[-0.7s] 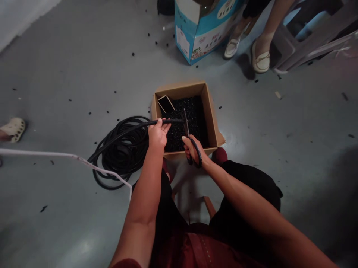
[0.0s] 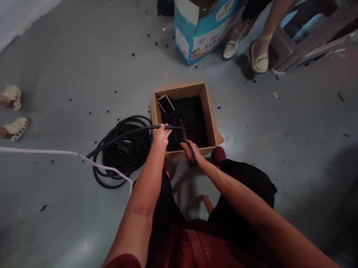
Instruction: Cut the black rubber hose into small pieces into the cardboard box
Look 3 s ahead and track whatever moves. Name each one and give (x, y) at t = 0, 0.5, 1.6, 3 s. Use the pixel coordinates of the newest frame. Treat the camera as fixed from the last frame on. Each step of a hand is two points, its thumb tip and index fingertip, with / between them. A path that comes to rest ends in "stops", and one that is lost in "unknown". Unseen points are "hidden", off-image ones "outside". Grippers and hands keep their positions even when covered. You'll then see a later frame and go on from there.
left hand: (164, 125)/(162, 125) (156, 120)/(154, 122) (159, 112)/(159, 114) (161, 115)/(160, 116)

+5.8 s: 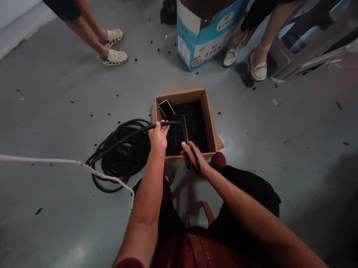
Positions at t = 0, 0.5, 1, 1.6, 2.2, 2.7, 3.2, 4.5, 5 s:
left hand: (159, 122)/(158, 123) (161, 121)/(161, 123) (165, 121)/(164, 122) (166, 121)/(165, 122) (165, 121)/(164, 123) (166, 122)/(165, 123) (166, 121)/(164, 122) (168, 122)/(167, 124) (167, 124)/(166, 126)
right hand: (180, 143)/(183, 147) (178, 143)/(178, 146) (180, 139)/(180, 143) stops

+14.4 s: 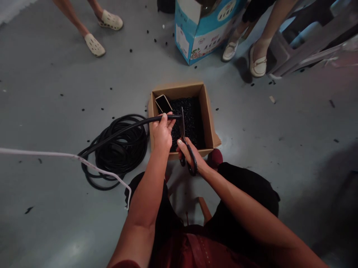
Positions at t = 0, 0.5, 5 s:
left hand: (165, 112)/(165, 115) (166, 113)/(166, 115) (161, 116)/(158, 119)
right hand: (176, 140)/(178, 145) (178, 137)/(179, 143) (182, 144)/(185, 150)

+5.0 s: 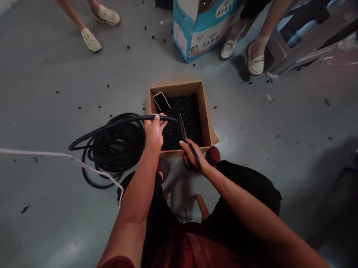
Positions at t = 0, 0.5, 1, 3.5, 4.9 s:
left hand: (158, 113)/(155, 116) (156, 110)/(154, 113) (162, 112)/(161, 114) (166, 114)/(163, 116) (169, 110)/(167, 114)
right hand: (179, 141)/(182, 147) (176, 142)/(177, 145) (177, 138)/(176, 141) unknown

